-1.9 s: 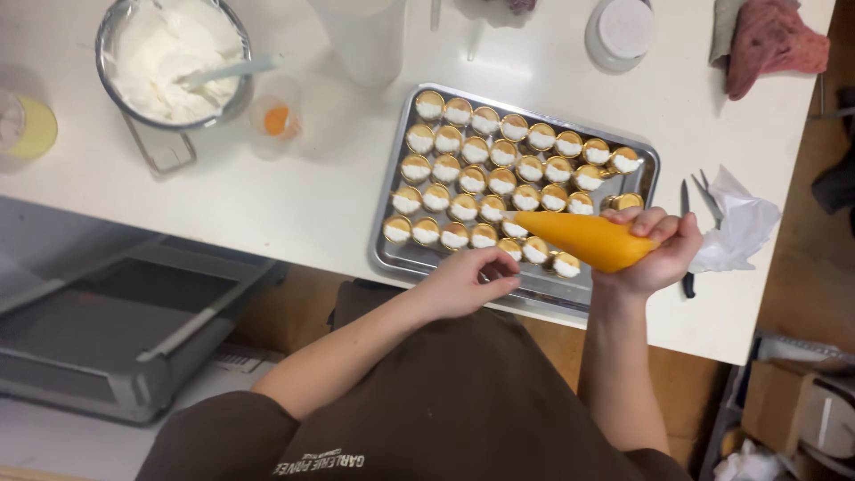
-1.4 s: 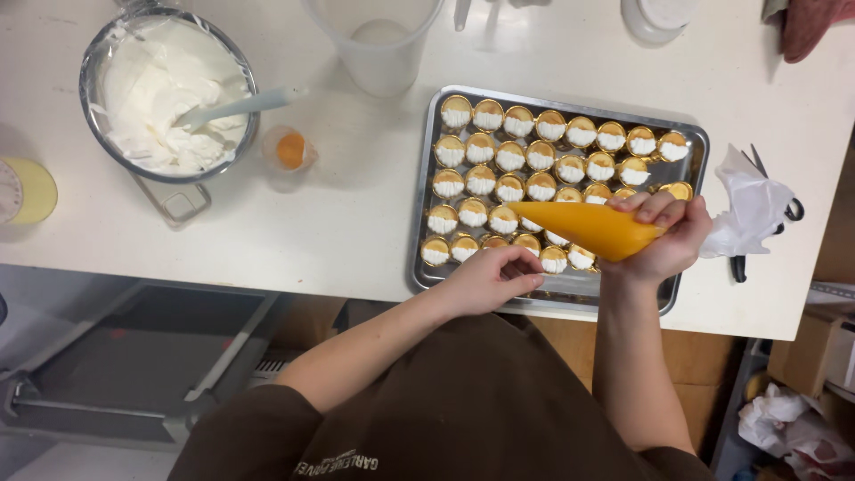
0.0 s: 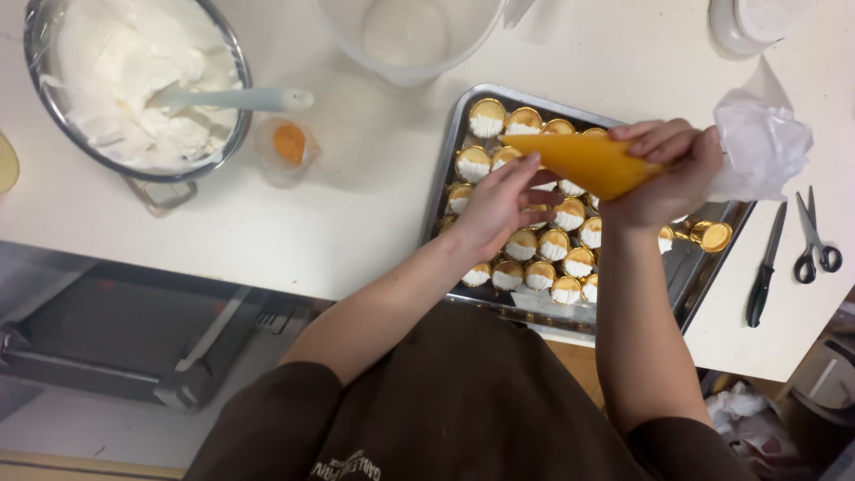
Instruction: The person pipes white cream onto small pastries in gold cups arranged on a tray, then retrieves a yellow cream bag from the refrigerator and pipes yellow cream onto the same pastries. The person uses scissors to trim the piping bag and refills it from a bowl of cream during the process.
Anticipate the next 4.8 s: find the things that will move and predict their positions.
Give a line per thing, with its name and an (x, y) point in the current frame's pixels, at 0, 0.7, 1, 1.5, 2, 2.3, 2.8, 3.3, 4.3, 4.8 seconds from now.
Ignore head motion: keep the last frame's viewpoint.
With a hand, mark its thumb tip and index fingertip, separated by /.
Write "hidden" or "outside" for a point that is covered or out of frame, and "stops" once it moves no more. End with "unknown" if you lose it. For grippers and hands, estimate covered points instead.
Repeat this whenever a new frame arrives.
yellow cream piping bag: (608, 164) (579, 121) (574, 117) (566, 115) (564, 112) (565, 109) (567, 113) (568, 111) stops
left hand: (534, 154)/(553, 161) (516, 115)/(544, 123) (512, 114)/(540, 123) (508, 113)/(535, 125) (507, 111)/(536, 123) (510, 107)/(536, 118) (511, 111)/(538, 121) (513, 107)/(541, 119) (518, 111)/(544, 121) (521, 105)/(546, 119)
right hand: (722, 135)/(670, 161) (659, 74)/(628, 105) (647, 68)/(623, 100) (638, 60)/(614, 93) (635, 57)/(611, 90) (637, 57)/(612, 89) (635, 60)/(615, 91) (636, 61)/(617, 92) (636, 64)/(622, 96) (643, 58)/(628, 87)

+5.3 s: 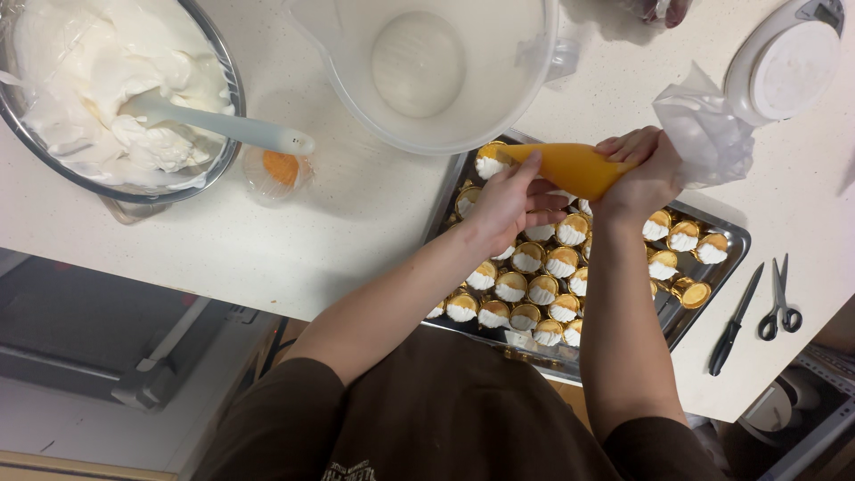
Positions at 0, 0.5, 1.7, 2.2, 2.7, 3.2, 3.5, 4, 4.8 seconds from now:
yellow cream piping bag: (586, 170) (586, 178) (591, 174) (592, 176) (594, 177) (597, 175) (599, 177) (598, 173) (599, 184)
left hand: (534, 154)/(557, 170) (531, 163)/(555, 179) (538, 159)/(560, 173) (538, 162)/(560, 177) (541, 162)/(561, 178) (545, 160)/(565, 176) (545, 163)/(561, 177) (547, 159)/(568, 177) (548, 168)/(565, 183)
right hand: (661, 138)/(641, 167) (660, 139)/(640, 171) (672, 128)/(649, 160) (679, 133)/(648, 160) (681, 129)/(649, 159) (687, 131)/(657, 160) (684, 128)/(654, 159) (684, 128)/(657, 157) (683, 139)/(656, 168)

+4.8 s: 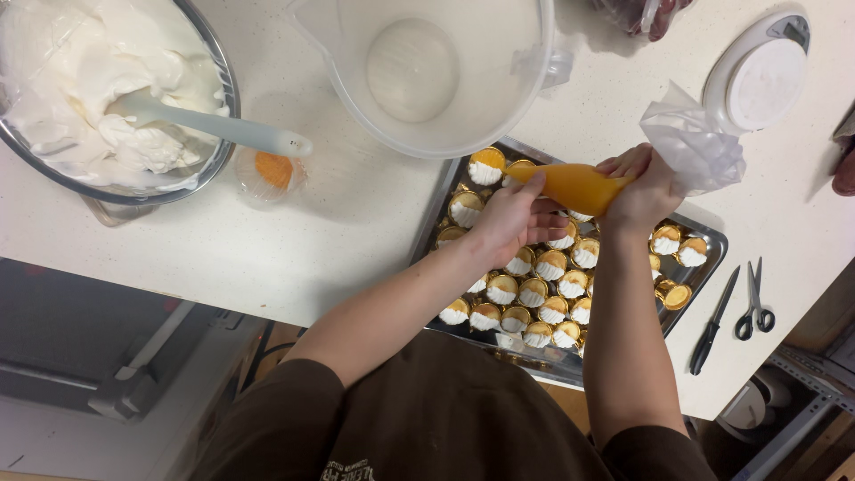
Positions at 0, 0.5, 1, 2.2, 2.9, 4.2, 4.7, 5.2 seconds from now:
yellow cream piping bag: (588, 188) (596, 194) (632, 246) (725, 409) (815, 471) stops
black-handled scissors: (755, 306) (755, 306) (755, 306) (755, 306) (744, 343) (816, 458) (815, 455) (764, 387)
left hand: (539, 173)/(555, 188) (540, 176)/(558, 190) (578, 230)/(588, 243) (732, 443)/(734, 384) outside/(838, 452) outside/(839, 461) stops
right hand: (667, 147)/(642, 174) (663, 168)/(643, 189) (738, 233)/(693, 252) (737, 379)/(727, 373) (739, 362)/(736, 364) outside/(787, 464) outside/(786, 464) (751, 405)/(749, 404)

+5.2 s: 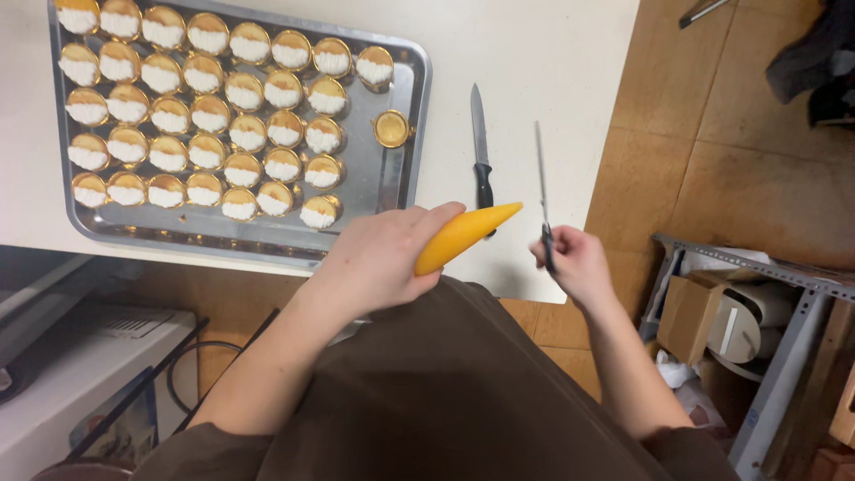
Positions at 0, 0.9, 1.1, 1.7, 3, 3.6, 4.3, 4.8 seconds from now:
yellow cream piping bag: (446, 243) (373, 250) (341, 227) (50, 178) (98, 151) (158, 70) (125, 21) outside
black-handled scissors: (546, 224) (509, 179) stops
left hand: (437, 270)/(460, 208) (351, 234)/(356, 193) (299, 239)/(302, 191) outside (52, 139)/(80, 106) (106, 69)/(164, 85) (31, 60)/(83, 63) outside/(173, 9)
right hand: (534, 248)/(540, 252) (405, 340)/(411, 213) (451, 218)/(390, 178) (158, 122)/(95, 92) (149, 125)/(125, 94) (225, 14)/(191, 76) outside/(141, 14) outside

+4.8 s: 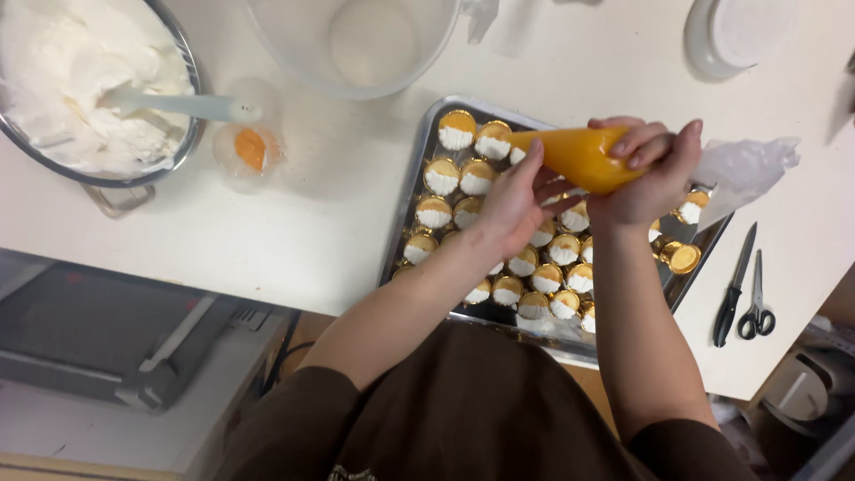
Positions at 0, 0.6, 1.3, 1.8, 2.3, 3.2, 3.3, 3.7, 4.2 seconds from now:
yellow cream piping bag: (594, 156) (575, 140) (574, 136) (571, 137) (575, 141) (581, 142) (582, 142) stops
left hand: (533, 141)/(564, 150) (522, 132)/(552, 139) (522, 131)/(552, 137) (523, 128)/(553, 135) (526, 133)/(554, 140) (530, 134)/(557, 140) stops
right hand: (703, 125)/(647, 168) (676, 94)/(633, 142) (669, 83)/(635, 135) (666, 84)/(633, 134) (666, 86)/(634, 137) (672, 88)/(641, 138) (672, 88)/(641, 138) (682, 83)/(647, 131) (681, 85)/(649, 133)

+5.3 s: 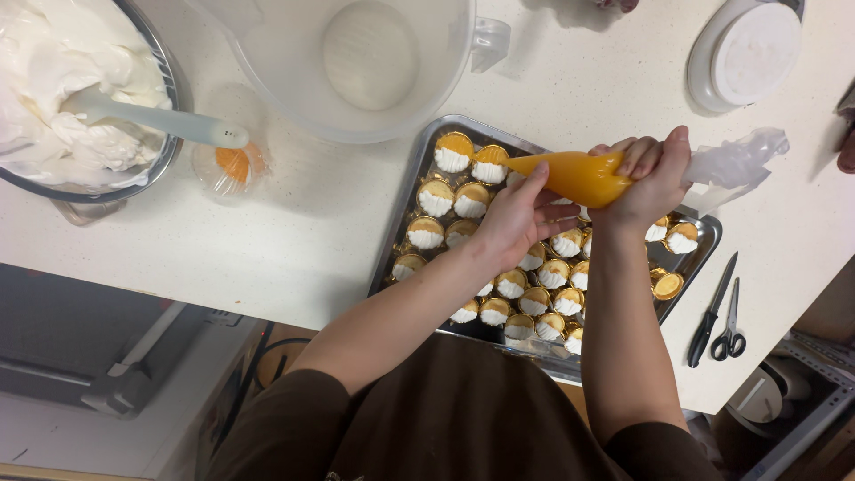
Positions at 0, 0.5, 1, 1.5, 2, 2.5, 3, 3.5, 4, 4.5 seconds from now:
yellow cream piping bag: (590, 178) (593, 176) (597, 180) (602, 188) (620, 207) (606, 195) stops
left hand: (541, 165)/(560, 173) (545, 161)/(565, 174) (549, 164)/(569, 177) (553, 173)/(574, 185) (571, 189)/(588, 204) (555, 180)/(576, 191) (556, 178)/(574, 188) (560, 176)/(579, 187) stops
right hand: (688, 133)/(652, 178) (693, 130)/(658, 176) (696, 136)/(661, 179) (701, 150)/(664, 194) (729, 193)/(679, 225) (706, 164)/(660, 204) (704, 158)/(664, 199) (710, 160)/(670, 198) stops

